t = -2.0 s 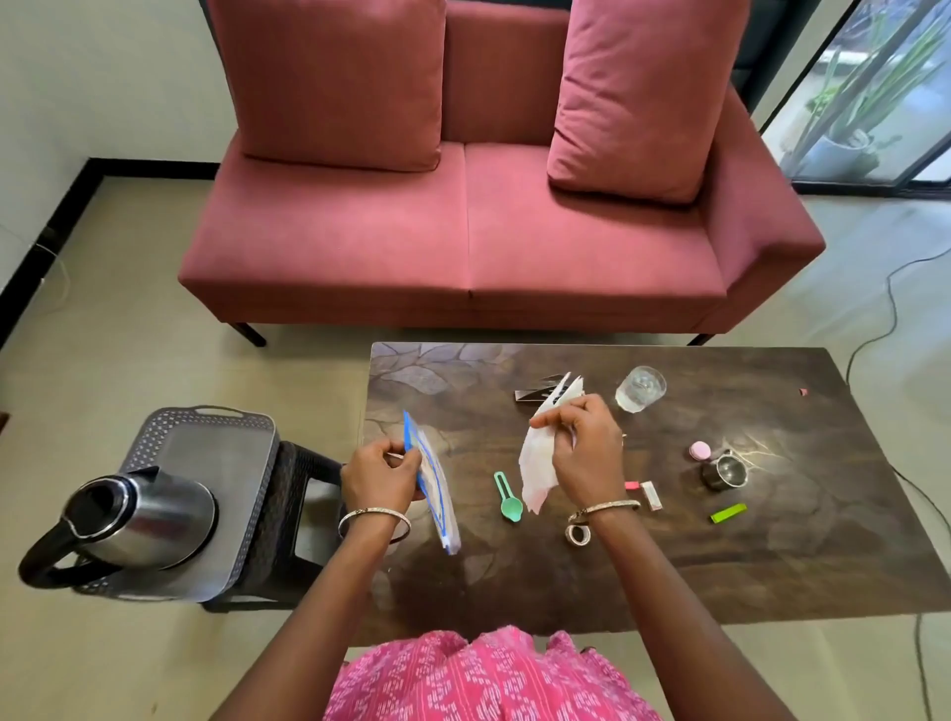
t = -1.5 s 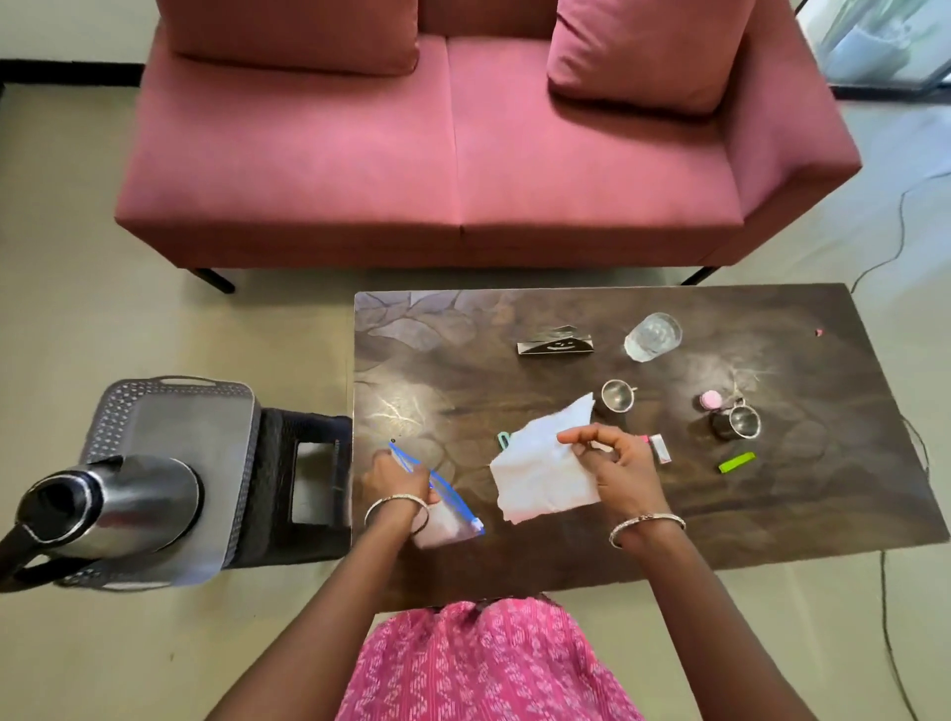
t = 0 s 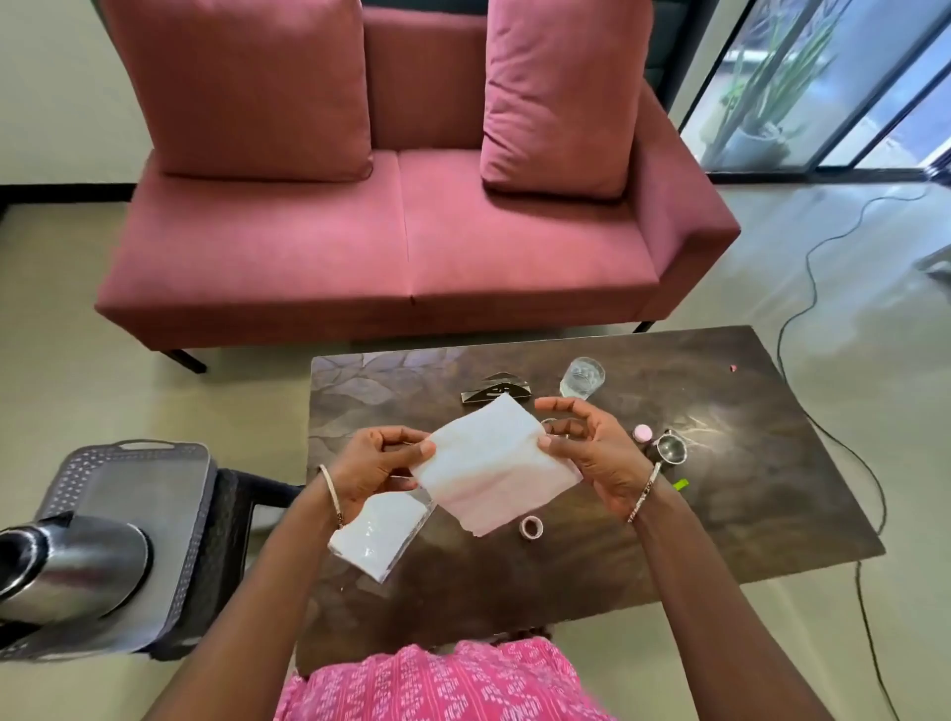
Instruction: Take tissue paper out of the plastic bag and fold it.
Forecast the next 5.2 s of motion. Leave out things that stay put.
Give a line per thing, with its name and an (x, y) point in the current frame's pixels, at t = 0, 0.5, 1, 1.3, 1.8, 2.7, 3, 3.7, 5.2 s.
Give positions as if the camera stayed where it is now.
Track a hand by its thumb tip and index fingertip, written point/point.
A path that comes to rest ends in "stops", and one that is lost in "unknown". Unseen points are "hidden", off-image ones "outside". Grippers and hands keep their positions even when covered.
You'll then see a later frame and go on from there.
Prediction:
white tissue paper: (495, 465) (577, 492) (621, 477) (606, 473) (576, 431) (544, 364) (554, 339) (595, 376) (514, 381)
left hand: (433, 448)/(435, 445) (524, 464)/(512, 446) (562, 489)/(551, 461) (539, 488)/(535, 465) (518, 433)/(515, 415) (487, 366)/(484, 355) (494, 345)/(491, 328) (550, 370)/(542, 349) (478, 369)/(475, 378)
right hand: (535, 443)/(536, 408) (629, 486)/(619, 443) (675, 465)/(670, 439) (661, 441)/(653, 421) (628, 404)/(624, 394) (598, 336)/(601, 352) (603, 322)/(610, 309) (652, 367)/(641, 335) (545, 371)/(549, 371)

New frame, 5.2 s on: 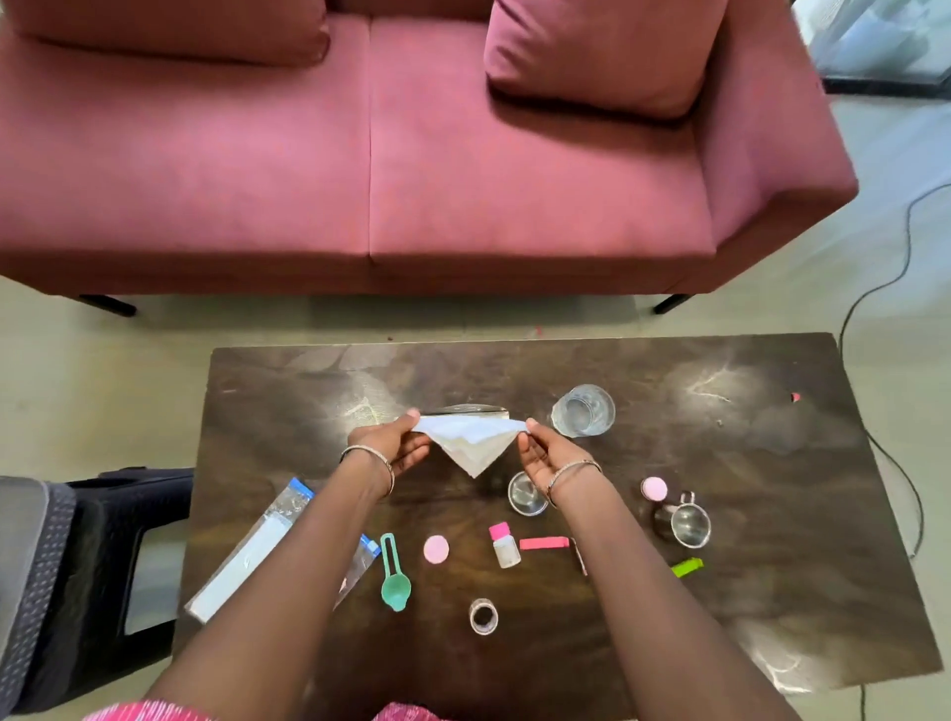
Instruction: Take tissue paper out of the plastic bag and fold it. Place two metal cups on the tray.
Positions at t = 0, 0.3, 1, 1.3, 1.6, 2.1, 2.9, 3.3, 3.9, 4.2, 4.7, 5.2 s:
white tissue paper: (473, 439) (468, 423) (461, 420) (459, 409) stops
small steel cup: (528, 494) (528, 494) (528, 494) (528, 494) (528, 494) (528, 494) (529, 495) (530, 530) outside outside outside outside
small steel cup: (684, 523) (684, 523) (684, 523) (684, 523) (684, 523) (684, 523) (684, 523) (685, 524) (548, 685) outside outside outside
left hand: (422, 414)/(418, 427) (422, 410)/(422, 414) (413, 408)/(409, 419) (390, 418)/(396, 431) (398, 498)/(402, 503) (521, 529)/(509, 514) (537, 523)/(525, 477) (559, 548)/(519, 517) outside/(383, 703) outside outside outside
right hand: (523, 426)/(527, 429) (515, 416)/(517, 415) (510, 413)/(512, 416) (519, 424)/(519, 432) (543, 459)/(545, 466) (650, 557)/(654, 565) (671, 542)/(696, 510) (672, 537)/(700, 512) outside/(551, 660) outside outside outside

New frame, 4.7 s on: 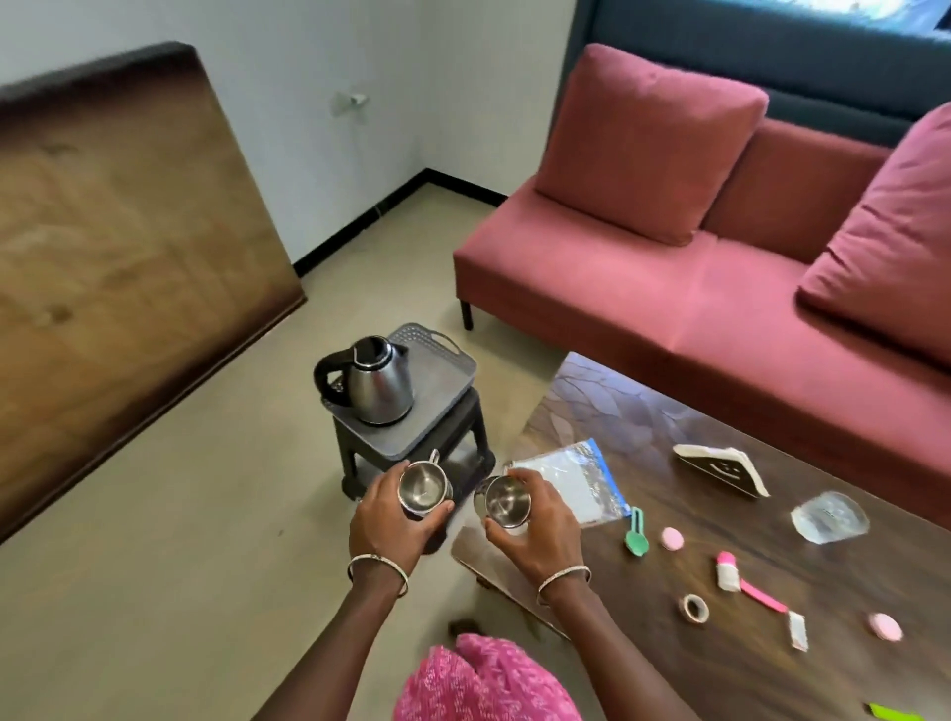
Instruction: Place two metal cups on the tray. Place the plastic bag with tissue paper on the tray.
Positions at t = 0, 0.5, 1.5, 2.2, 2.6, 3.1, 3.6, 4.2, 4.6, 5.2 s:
small steel cup: (423, 486) (375, 372) (402, 333) (409, 346) stops
small steel cup: (505, 500) (446, 393) (430, 349) (427, 356) stops
left hand: (453, 506)/(414, 466) (398, 386)/(370, 354) (409, 342)/(395, 323) (413, 355)/(401, 333) (402, 354)/(397, 330) (397, 302)/(399, 301) (432, 371)/(435, 373) (560, 466)/(562, 471) (609, 487)/(608, 491) (602, 510)/(599, 498)
right hand: (487, 526)/(508, 480) (421, 407)/(449, 375) (416, 355)/(437, 342) (410, 357)/(438, 351) (407, 360)/(437, 354) (444, 355)/(445, 357) (496, 410)/(494, 415) (637, 531)/(634, 537) (661, 517)/(655, 513) (622, 502)/(628, 504)

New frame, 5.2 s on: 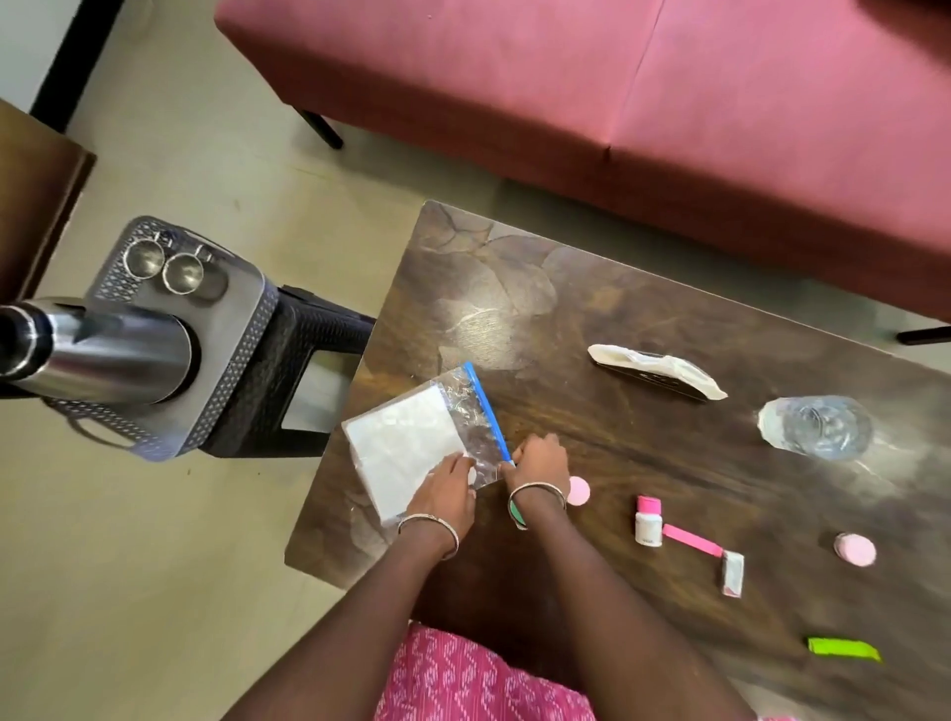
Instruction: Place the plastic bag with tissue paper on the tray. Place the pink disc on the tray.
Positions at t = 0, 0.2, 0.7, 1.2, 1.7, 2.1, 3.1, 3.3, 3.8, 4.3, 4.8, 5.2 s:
clear plastic bag with blue zipper: (421, 443) (417, 444) (422, 452) (295, 550) (116, 503) (20, 370) (103, 246) (123, 252) (151, 282) (160, 290) (161, 281) (161, 281)
left hand: (471, 488)/(473, 460) (486, 503)/(477, 471) (394, 524)/(394, 522) (203, 601)/(212, 592) outside outside outside outside (23, 231)/(18, 224) outside/(13, 223) outside (22, 297)/(29, 291)
right hand: (506, 461)/(517, 456) (495, 471)/(501, 473) (419, 501)/(412, 493) (235, 589)/(236, 571) (192, 464)/(165, 461) outside/(14, 348) (89, 243)/(85, 244) (105, 247)/(110, 247) (129, 273)/(136, 270) (131, 273)/(153, 274) (143, 296)/(172, 280) (156, 332)/(149, 325)

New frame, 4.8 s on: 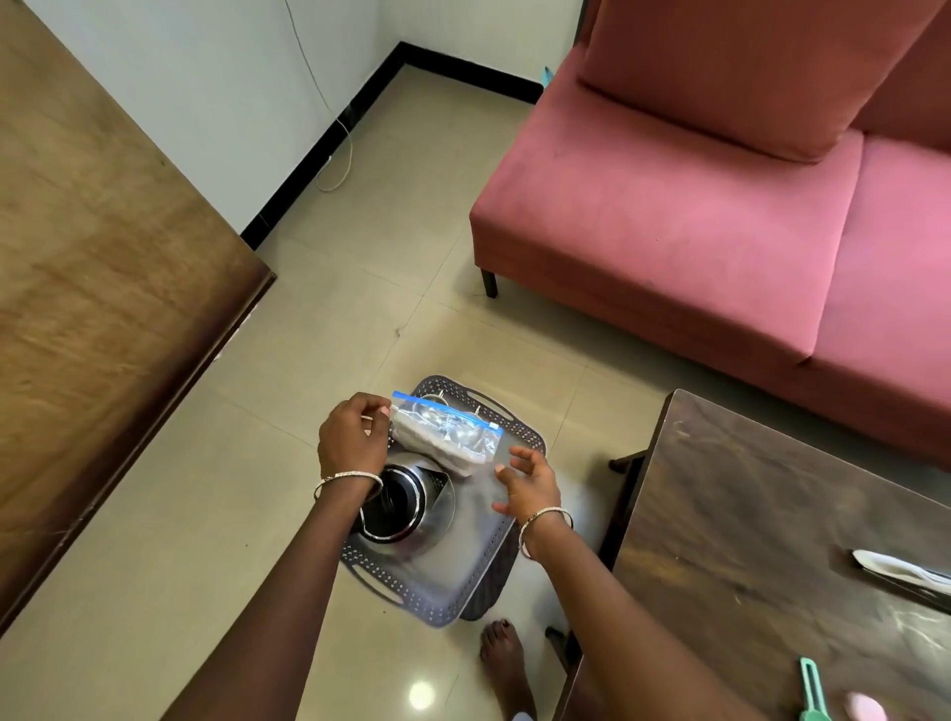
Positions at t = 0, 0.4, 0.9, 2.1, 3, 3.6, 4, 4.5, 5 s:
pink disc-shaped container: (866, 708) (866, 708) (866, 708) (866, 708) outside outside (754, 706) (539, 551) (511, 461)
pink disc-shaped container: outside outside outside outside outside outside outside (634, 597) (555, 479)
left hand: (380, 410)/(388, 408) (481, 484)/(487, 480) (726, 705)/(739, 698) outside outside outside outside/(767, 694) (549, 575)/(540, 541) (518, 472)/(504, 445)
right hand: (496, 468)/(508, 452) (562, 520)/(549, 511) outside/(781, 717) outside outside outside outside (622, 609)/(631, 582) (549, 484)/(553, 469)

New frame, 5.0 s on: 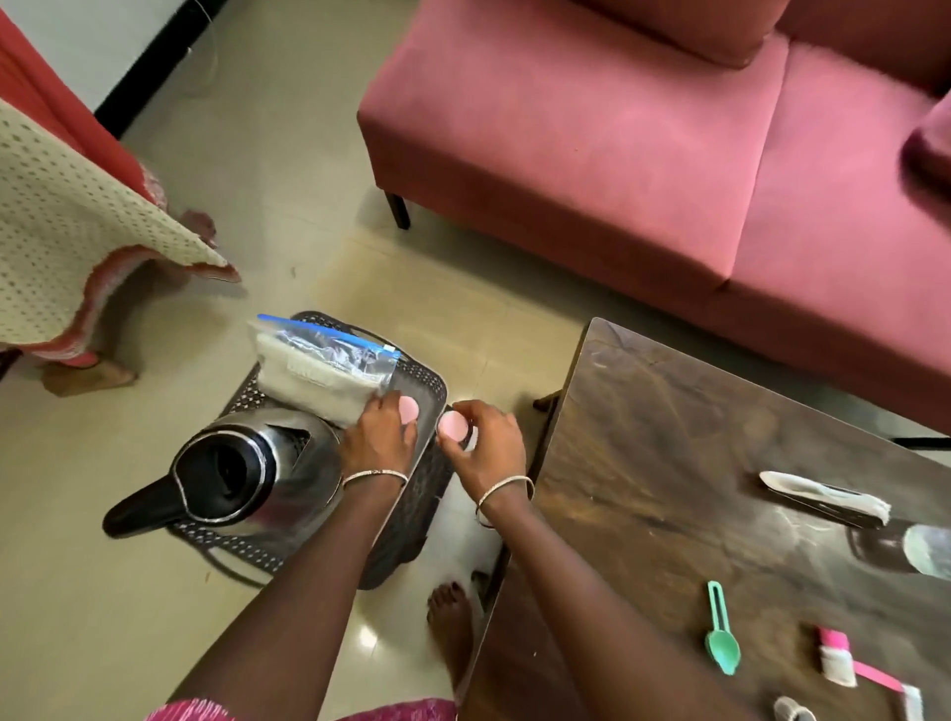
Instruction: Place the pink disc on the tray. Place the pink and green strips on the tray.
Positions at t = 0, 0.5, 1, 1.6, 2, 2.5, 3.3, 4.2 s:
pink disc-shaped container: (406, 409) (396, 397) stops
pink disc-shaped container: (453, 427) (422, 400) stops
pink plastic strip: (878, 676) (878, 676) (878, 676) (878, 676) (878, 676) (878, 676) (878, 676) (949, 711)
left hand: (411, 422)/(396, 391) (391, 421)/(385, 419) (392, 411)/(387, 399) (392, 426)/(386, 398) (469, 485)/(475, 468) (682, 631)/(685, 613) outside/(870, 719) outside
right hand: (444, 432)/(450, 414) (425, 408)/(425, 387) (423, 393)/(420, 394) (431, 414)/(430, 399) (555, 518)/(548, 509) (759, 673)/(754, 665) outside outside

